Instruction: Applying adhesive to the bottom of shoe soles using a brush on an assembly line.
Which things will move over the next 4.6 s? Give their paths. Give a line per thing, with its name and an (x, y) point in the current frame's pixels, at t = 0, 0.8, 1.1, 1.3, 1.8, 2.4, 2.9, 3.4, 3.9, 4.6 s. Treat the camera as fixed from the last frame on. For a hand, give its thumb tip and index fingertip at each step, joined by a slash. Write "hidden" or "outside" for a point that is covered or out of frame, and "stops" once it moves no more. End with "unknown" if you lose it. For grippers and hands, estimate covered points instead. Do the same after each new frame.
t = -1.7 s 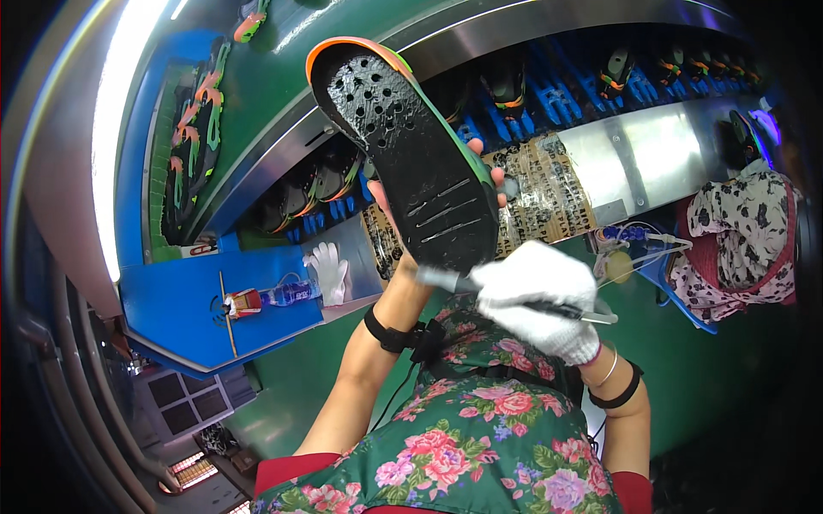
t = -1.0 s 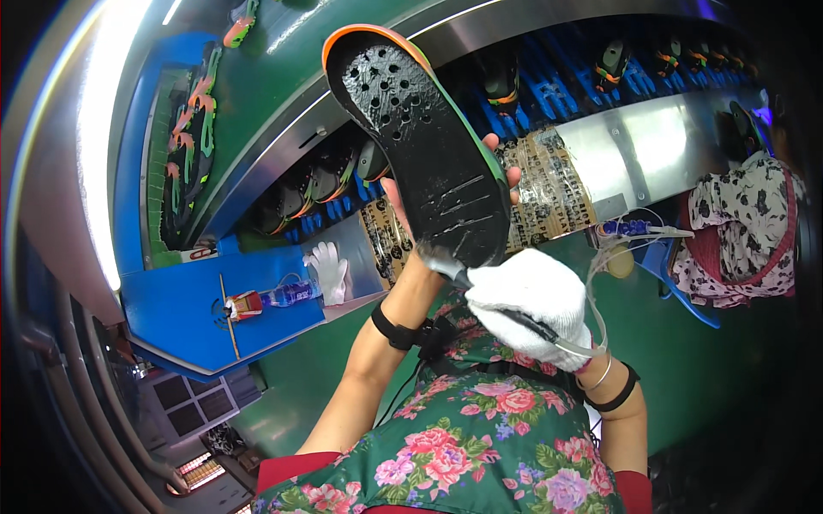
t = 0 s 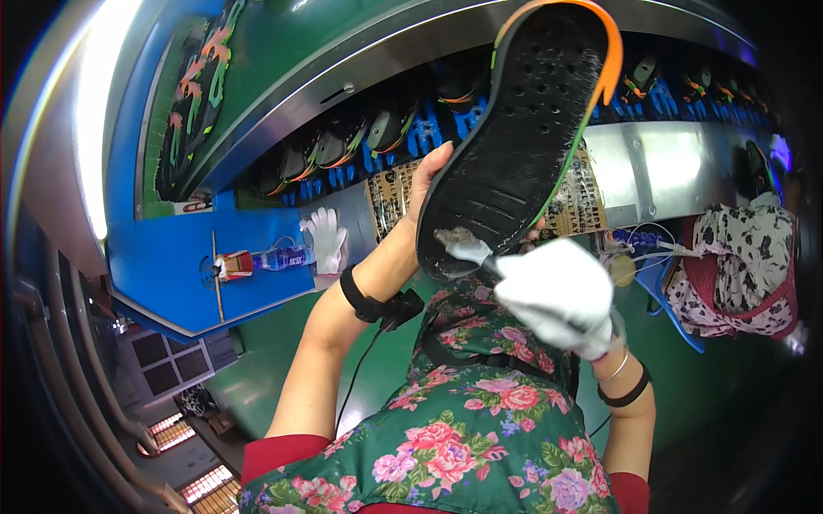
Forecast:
black shoe sole with orange and green trim: (521, 144) (521, 162) (516, 197) (469, 173) (310, 167) hidden hidden hidden hidden hidden
black-handled glue brush with tube: (514, 283) (550, 257) (611, 212) (525, 307) (566, 245) (518, 218) (516, 216) (520, 201) (537, 208) (587, 234)
left hand: (431, 133)/(524, 148) (450, 148)/(510, 156) (464, 179)/(533, 197) (421, 164)/(503, 176) (269, 209)/(328, 171) (209, 162)/(258, 128) (237, 110)/(187, 124) (228, 61)/(197, 52) (275, 5)/outside outside
right hand: (509, 294)/(499, 288) (536, 269)/(540, 250) (590, 185)/(583, 170) (498, 322)/(497, 304) (565, 249)/(566, 233) (512, 221)/(510, 205) (508, 218)/(506, 202) (515, 200)/(516, 189) (530, 207)/(532, 195) (585, 234)/(587, 222)

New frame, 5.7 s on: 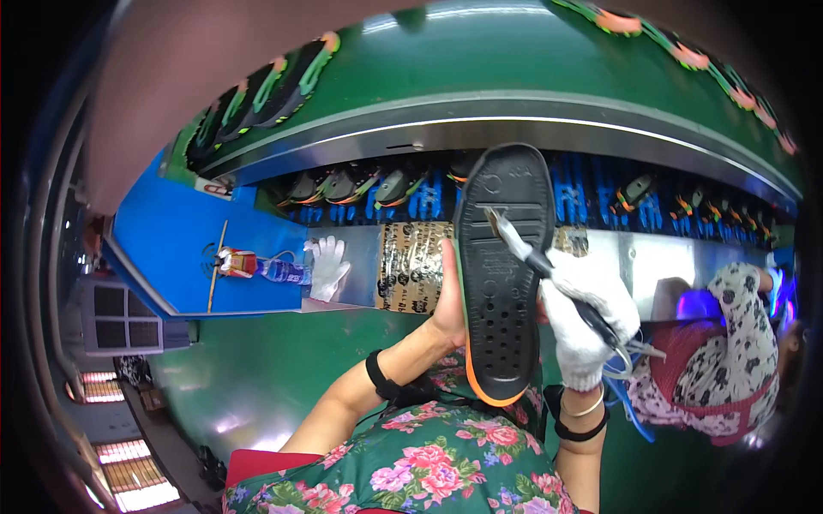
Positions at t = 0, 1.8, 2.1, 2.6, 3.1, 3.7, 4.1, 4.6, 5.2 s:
black shoe sole with orange and green trim: (502, 272) (476, 264) (484, 256) (470, 239) (451, 226) (450, 224) (443, 219) (441, 208) (461, 210)
black-handled glue brush with tube: (556, 280) (510, 335) (501, 341) (520, 331) (512, 348) (511, 355) (522, 349) (522, 354) (510, 371)
left hand: (430, 240)/(524, 248) (437, 260)/(498, 259) (431, 242)/(517, 274) (398, 227)/(509, 258) (369, 233)/(494, 233) (437, 230)/(495, 251) (462, 233)/(490, 246) (455, 223)/(490, 233) (454, 230)/(500, 228)
right hand: (545, 288)/(555, 277) (501, 339)/(498, 318) (493, 343)/(489, 325) (503, 344)/(504, 330) (497, 355)/(501, 340) (499, 358)/(504, 347) (506, 358)/(512, 346) (508, 364)/(513, 354) (491, 373)/(495, 361)

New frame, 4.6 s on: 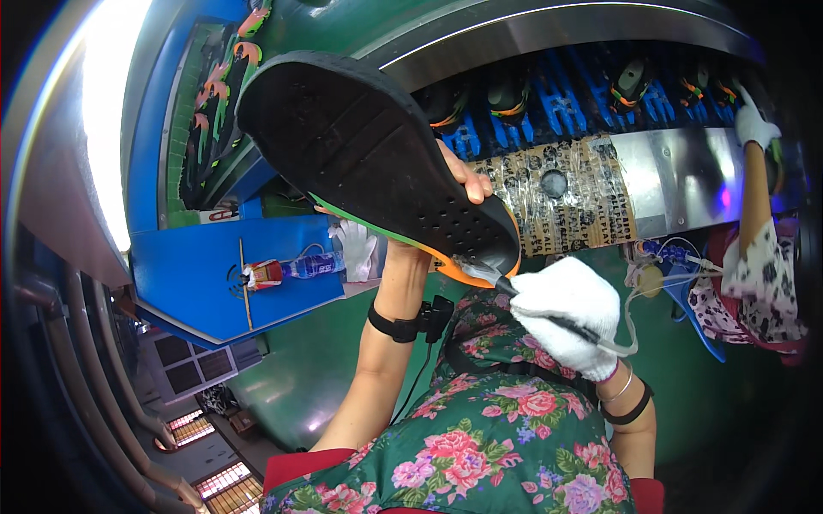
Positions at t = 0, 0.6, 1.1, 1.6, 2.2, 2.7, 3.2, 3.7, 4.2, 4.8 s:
black shoe sole with orange and green trim: (381, 170) (403, 163) (398, 159) (421, 158) (488, 179) (497, 192) (506, 184) (482, 195) (485, 204) (467, 199)
black-handled glue brush with tube: (530, 303) (517, 326) (539, 315) (532, 334) (526, 334) (526, 312) (532, 277) (537, 237) (490, 191) (483, 212)
left hand: (399, 180)/(449, 176) (400, 188)/(459, 167) (431, 182)/(468, 175) (410, 164)/(477, 173) (395, 149)/(515, 144) (442, 143)/(481, 155) (504, 199)/(530, 195) (423, 218)/(478, 215) (444, 222)/(508, 204) (427, 214)/(489, 200)
right hand: (519, 317)/(516, 307) (498, 330)/(492, 319) (524, 314)/(524, 304) (515, 333)/(513, 316) (513, 347)/(501, 336) (506, 321)/(502, 311) (535, 304)/(488, 259) (526, 245)/(525, 227) (495, 231)/(461, 200) (480, 231)/(467, 221)

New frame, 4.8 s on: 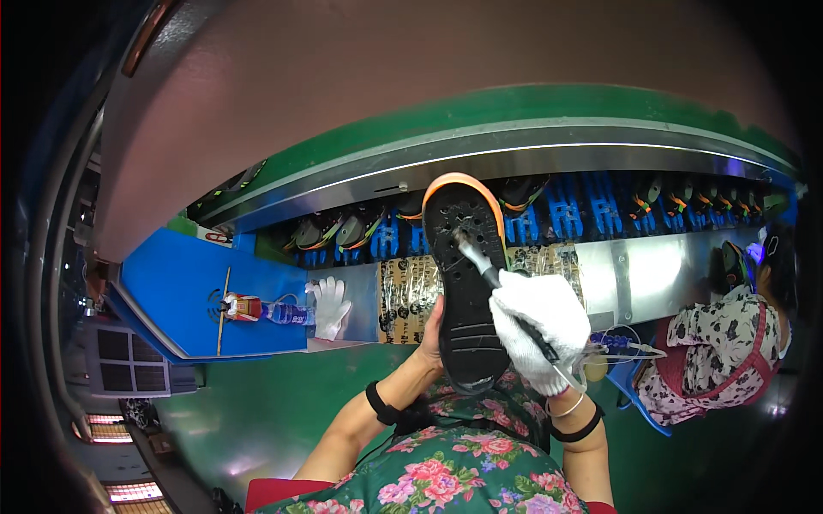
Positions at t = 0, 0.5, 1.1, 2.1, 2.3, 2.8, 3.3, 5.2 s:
black shoe sole with orange and green trim: (468, 283) (459, 258) (441, 244) (473, 237) (477, 240) (473, 241) (523, 254) hidden
black-handled glue brush with tube: (507, 296) (476, 344) (474, 359) (490, 379) (517, 350) (518, 351) (515, 399) (514, 322)
left hand: (433, 290)/(484, 286) (409, 263)/(496, 254) (402, 248)/(486, 233) (406, 250)/(502, 243) (415, 249)/(510, 243) (413, 246)/(515, 234) (448, 263)/(514, 261) (246, 165)/(263, 142)
right hand: (499, 310)/(496, 301) (472, 353)/(463, 335) (466, 373)/(453, 360) (483, 392)/(473, 382) (505, 363)/(507, 353) (506, 359)/(509, 346) (502, 411)/(498, 398) (515, 324)/(516, 311)

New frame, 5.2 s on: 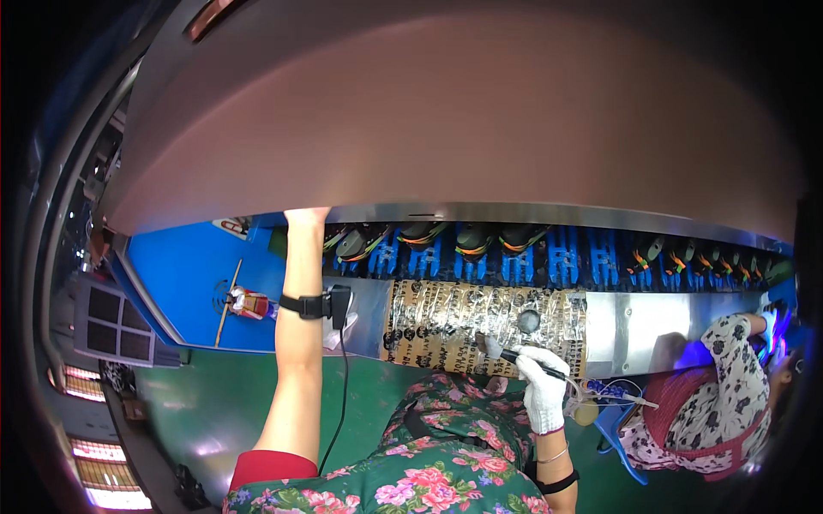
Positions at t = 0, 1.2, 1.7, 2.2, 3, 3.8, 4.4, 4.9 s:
black shoe sole with orange and green trim: hidden (445, 204) (501, 313) (518, 345) (505, 335) (488, 320) (483, 309) (478, 303)
black-handled glue brush with tube: (525, 361) (570, 360) (565, 364) (574, 338) (548, 338) (513, 383) (498, 396) (518, 395)
left hand: (295, 157)/(315, 138) (412, 247)/(407, 223) (480, 337)/(508, 325) (465, 320)/(538, 327) (465, 322)/(522, 316) (449, 318)/(511, 320) (438, 297)/(514, 329) (427, 290)/(511, 315)
right hand: (525, 363)/(528, 351) (564, 358)/(565, 342) (551, 373)/(562, 361) (558, 350)/(569, 335) (530, 363)/(539, 342) (507, 394)/(506, 372) (489, 405)/(488, 390) (506, 403)/(512, 394)

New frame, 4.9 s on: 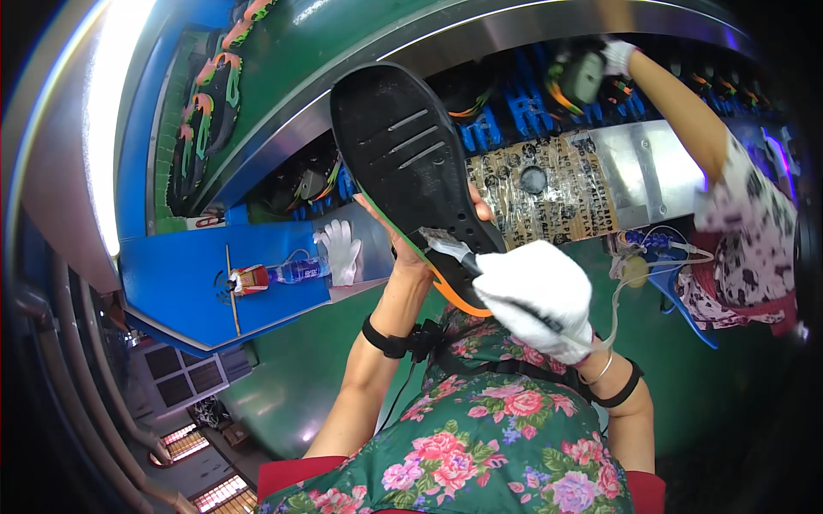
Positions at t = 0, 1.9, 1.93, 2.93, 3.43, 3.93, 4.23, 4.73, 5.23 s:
black shoe sole with orange and green trim: (414, 186) (383, 151) (385, 151) (403, 150) (436, 162) (483, 179) (501, 198) (494, 216) (484, 208)
black-handled glue brush with tube: (499, 283) (508, 299) (509, 303) (519, 300) (517, 294) (499, 316) (497, 313) (559, 223) (544, 252)
left hand: (353, 199)/(461, 184) (390, 171)/(446, 158) (388, 171)/(447, 156) (403, 174)/(459, 153) (343, 161)/(471, 148) (406, 138)/(497, 149) (460, 148)/(506, 177) (469, 200)/(505, 203) (406, 219)/(493, 205)
right hand: (489, 296)/(486, 284) (498, 305)/(495, 293) (496, 308)/(491, 295) (508, 309)/(515, 292) (503, 307)/(503, 294) (491, 327)/(479, 318) (492, 324)/(477, 315) (540, 234)/(540, 218) (529, 260)/(531, 244)

